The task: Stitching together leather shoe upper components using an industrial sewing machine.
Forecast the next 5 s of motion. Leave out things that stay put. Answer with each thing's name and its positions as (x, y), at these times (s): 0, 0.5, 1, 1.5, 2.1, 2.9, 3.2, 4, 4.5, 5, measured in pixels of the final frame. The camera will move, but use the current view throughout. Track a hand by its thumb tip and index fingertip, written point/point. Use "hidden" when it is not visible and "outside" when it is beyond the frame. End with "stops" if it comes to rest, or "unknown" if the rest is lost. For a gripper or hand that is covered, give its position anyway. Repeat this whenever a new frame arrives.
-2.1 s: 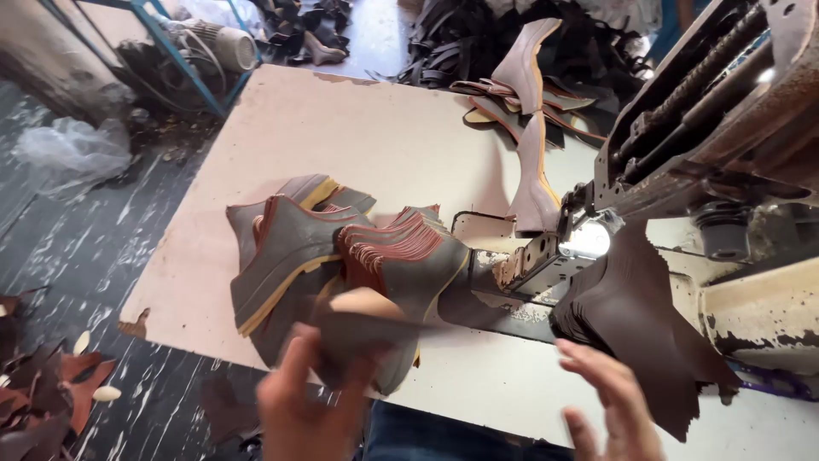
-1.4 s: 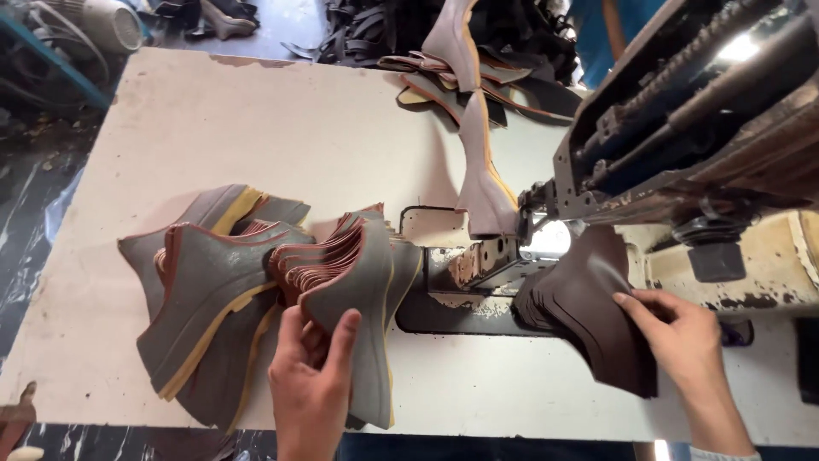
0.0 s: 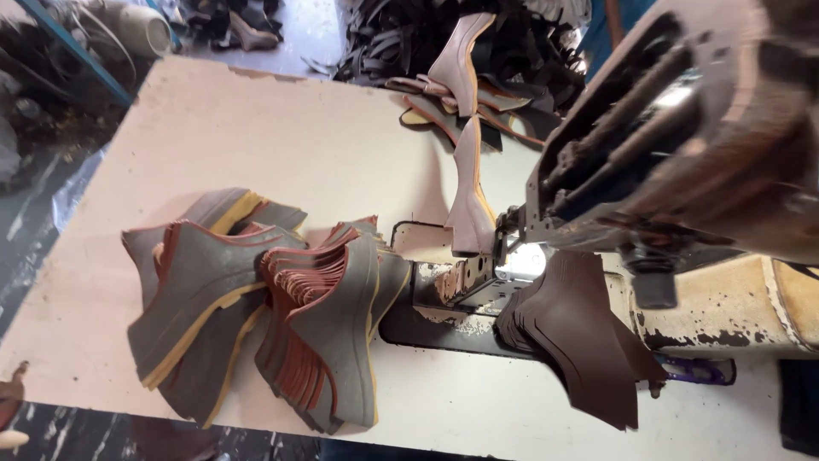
grey shoe upper with yellow edge: (335, 330) (335, 330) (335, 330) (355, 294) (407, 341) (465, 372) (478, 350) (478, 291) (490, 231) (483, 198)
dark brown lining piece: (582, 333) (582, 333) (582, 333) (579, 312) (607, 361) hidden hidden hidden hidden hidden

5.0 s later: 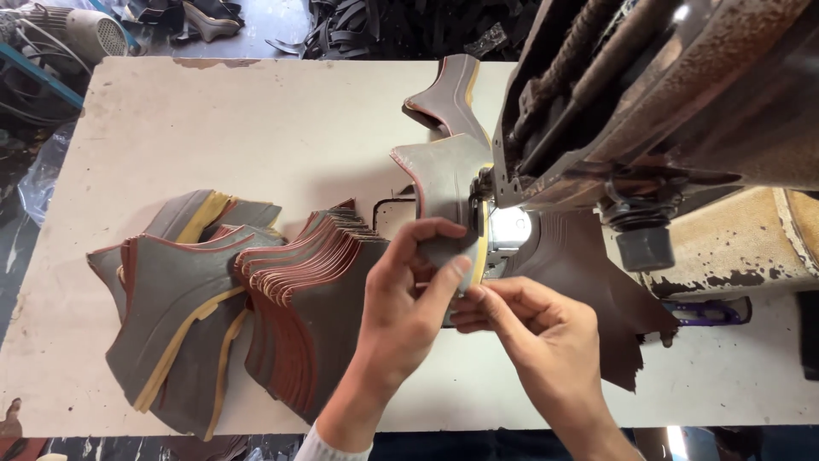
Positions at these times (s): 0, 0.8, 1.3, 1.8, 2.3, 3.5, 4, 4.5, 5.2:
grey shoe upper with yellow edge: (445, 186) (469, 95) stops
grey shoe upper with yellow edge: hidden (352, 305) (322, 330) (436, 331) (450, 326) (441, 243) (444, 189) (447, 154) (445, 205)
dark brown lining piece: hidden (613, 294) (450, 335) hidden hidden hidden hidden hidden hidden
left hand: (462, 263)/(456, 235) (348, 331)/(324, 302) (320, 366)/(306, 339) (404, 345)/(412, 342) (461, 292)/(473, 249) (442, 237)/(431, 192) (462, 284)/(455, 245) (461, 251)/(453, 218) (356, 314)/(326, 278)
right hand: (484, 297)/(468, 290) (644, 305)/(654, 289) (493, 356)/(485, 344) (478, 378)/(461, 364) (480, 387)/(471, 358) (500, 306)/(497, 297) (482, 302)/(467, 303) (482, 281)/(465, 275) (612, 298)/(624, 294)

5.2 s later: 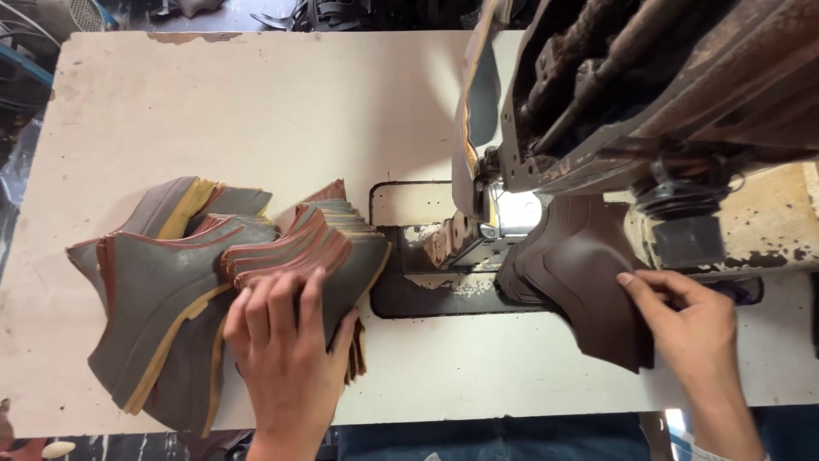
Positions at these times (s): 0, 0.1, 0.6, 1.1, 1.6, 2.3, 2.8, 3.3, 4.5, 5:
grey shoe upper with yellow edge: (348, 288) (345, 287) (396, 327) (447, 377) (461, 323) (460, 273) (455, 202) (442, 158) (448, 135) (456, 135)
dark brown lining piece: (595, 275) (601, 265) (462, 327) hidden hidden hidden hidden hidden hidden hidden
left hand: (355, 306)/(321, 269) (343, 310)/(316, 281) (378, 343)/(361, 305) (434, 310)/(466, 287) (486, 279)/(478, 234) (482, 269)/(466, 198) (470, 212)/(424, 141) (466, 248)/(458, 200) (472, 208)/(466, 177) (439, 212)/(421, 168)
right hand: (625, 281)/(636, 277) (637, 275)/(646, 266) (490, 341)/(479, 334) (504, 394)/(491, 379) (480, 379)/(476, 369) (509, 319)/(501, 312) (518, 291)/(512, 282) (492, 292)/(489, 273) (504, 253)/(487, 255) unknown

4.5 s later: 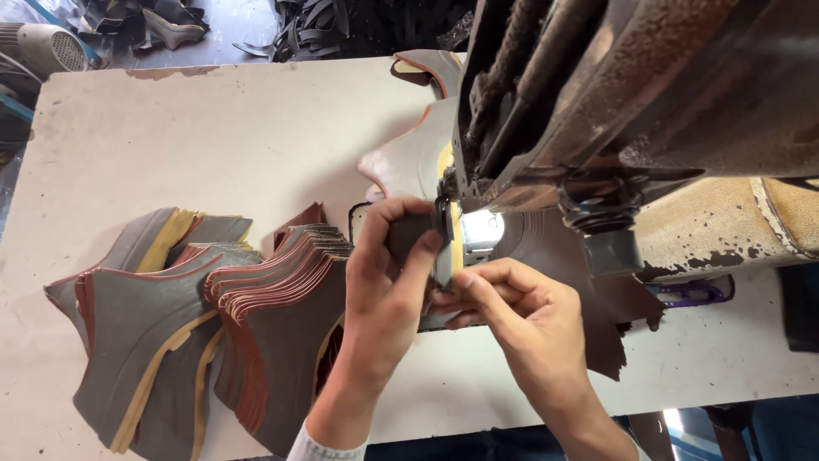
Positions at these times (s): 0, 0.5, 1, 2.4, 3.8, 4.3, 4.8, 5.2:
grey shoe upper with yellow edge: hidden hidden hidden (457, 378) (501, 362) (596, 322) (446, 391) (446, 398)
grey shoe upper with yellow edge: hidden hidden hidden hidden hidden (306, 370) (274, 295) (274, 295)
dark brown lining piece: hidden hidden hidden hidden (453, 324) (552, 282) (474, 325) (437, 280)
left hand: (437, 240)/(430, 212) (406, 246)/(388, 204) (343, 326)/(323, 303) (351, 393)/(353, 335) (462, 440)/(444, 444) (313, 430)/(273, 391) (441, 396)/(447, 363) (437, 347)/(454, 301)

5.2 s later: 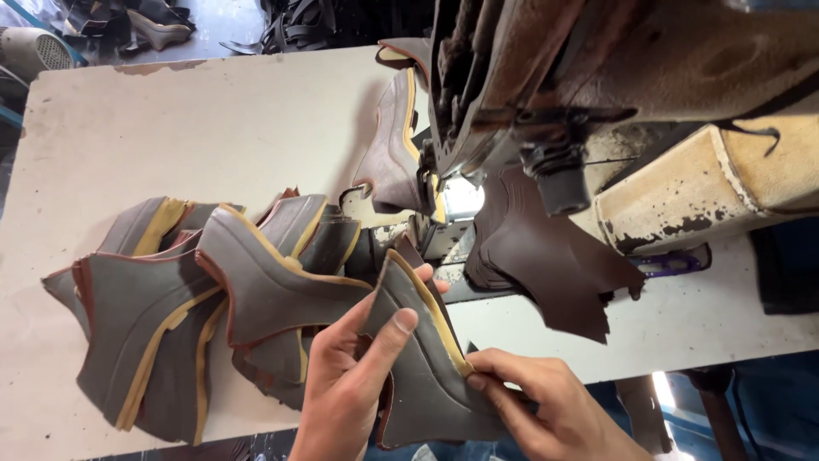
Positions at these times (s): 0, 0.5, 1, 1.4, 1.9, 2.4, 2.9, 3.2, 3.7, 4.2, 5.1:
grey shoe upper with yellow edge: (422, 365) (423, 309) (412, 286) (413, 267) (400, 209) (393, 168) (389, 149) stops
grey shoe upper with yellow edge: (266, 284) (266, 284) (266, 284) (266, 284) (266, 284) (266, 284) (266, 284) (266, 284) (258, 262) (143, 332) (419, 321)
dark brown lining piece: hidden hidden hidden hidden hidden hidden hidden (551, 261) (533, 264) (475, 288) hidden
left hand: (409, 315)/(426, 273) (426, 268)/(420, 231) (415, 226)/(403, 193) (423, 241)/(411, 188) (411, 234)/(406, 186) (425, 257)/(409, 208) (412, 199)/(407, 181) (382, 220)/(364, 186) (241, 295)/(224, 296) (155, 356)/(169, 327) (416, 270)/(411, 225)
right hand: (483, 389)/(463, 375) (445, 361)/(438, 345) (445, 333)/(440, 332) (457, 319)/(452, 311) (466, 270)/(465, 259) (450, 273)/(435, 273) (506, 241)/(493, 233) (564, 262)/(586, 255) (575, 278)/(577, 259) (515, 299)/(508, 284) (449, 376)/(439, 353)

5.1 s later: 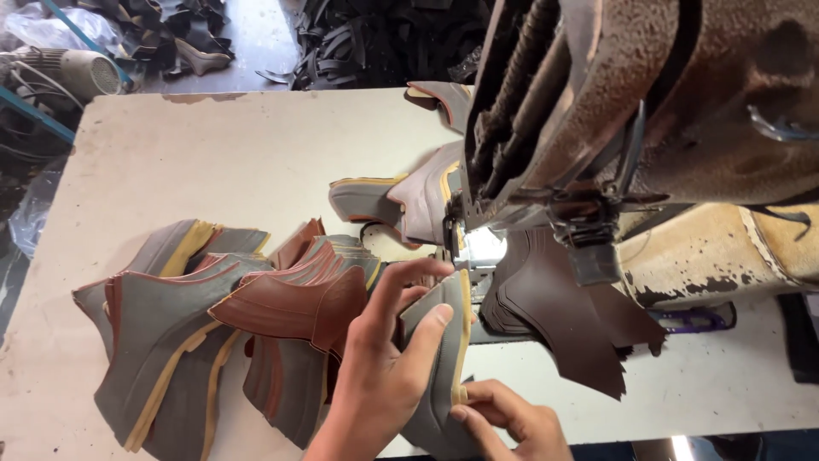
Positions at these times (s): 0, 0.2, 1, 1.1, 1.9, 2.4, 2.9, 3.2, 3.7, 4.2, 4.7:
grey shoe upper with yellow edge: (438, 359) (441, 353) (428, 259) (426, 247) (423, 229) (425, 214) stops
grey shoe upper with red lining: (292, 305) (292, 305) (292, 305) (292, 305) (292, 305) (292, 293) (367, 358) (437, 376) (493, 382) (500, 352) (508, 357)
dark brown lining piece: hidden hidden hidden hidden hidden (578, 301) (568, 332) (396, 349) (451, 345) (448, 337) (463, 324)
left hand: (441, 311)/(439, 266) (444, 291)/(442, 260) (432, 274)/(433, 238) (423, 256)/(419, 221) (436, 244)/(429, 221) (382, 280)/(337, 271) (331, 401)/(335, 334) (432, 416)/(425, 357) (448, 410)/(464, 383) (482, 411)/(446, 356) (503, 418)/(462, 357)
right hand: (462, 416)/(454, 392) (463, 404)/(457, 392) (492, 322)/(488, 311) (492, 324)/(487, 311) (465, 283)/(455, 281) (579, 304)/(598, 301) (596, 339)/(599, 325) (467, 413)/(459, 372) (524, 401)/(515, 376) (505, 416)/(512, 389) (503, 430)/(507, 392)

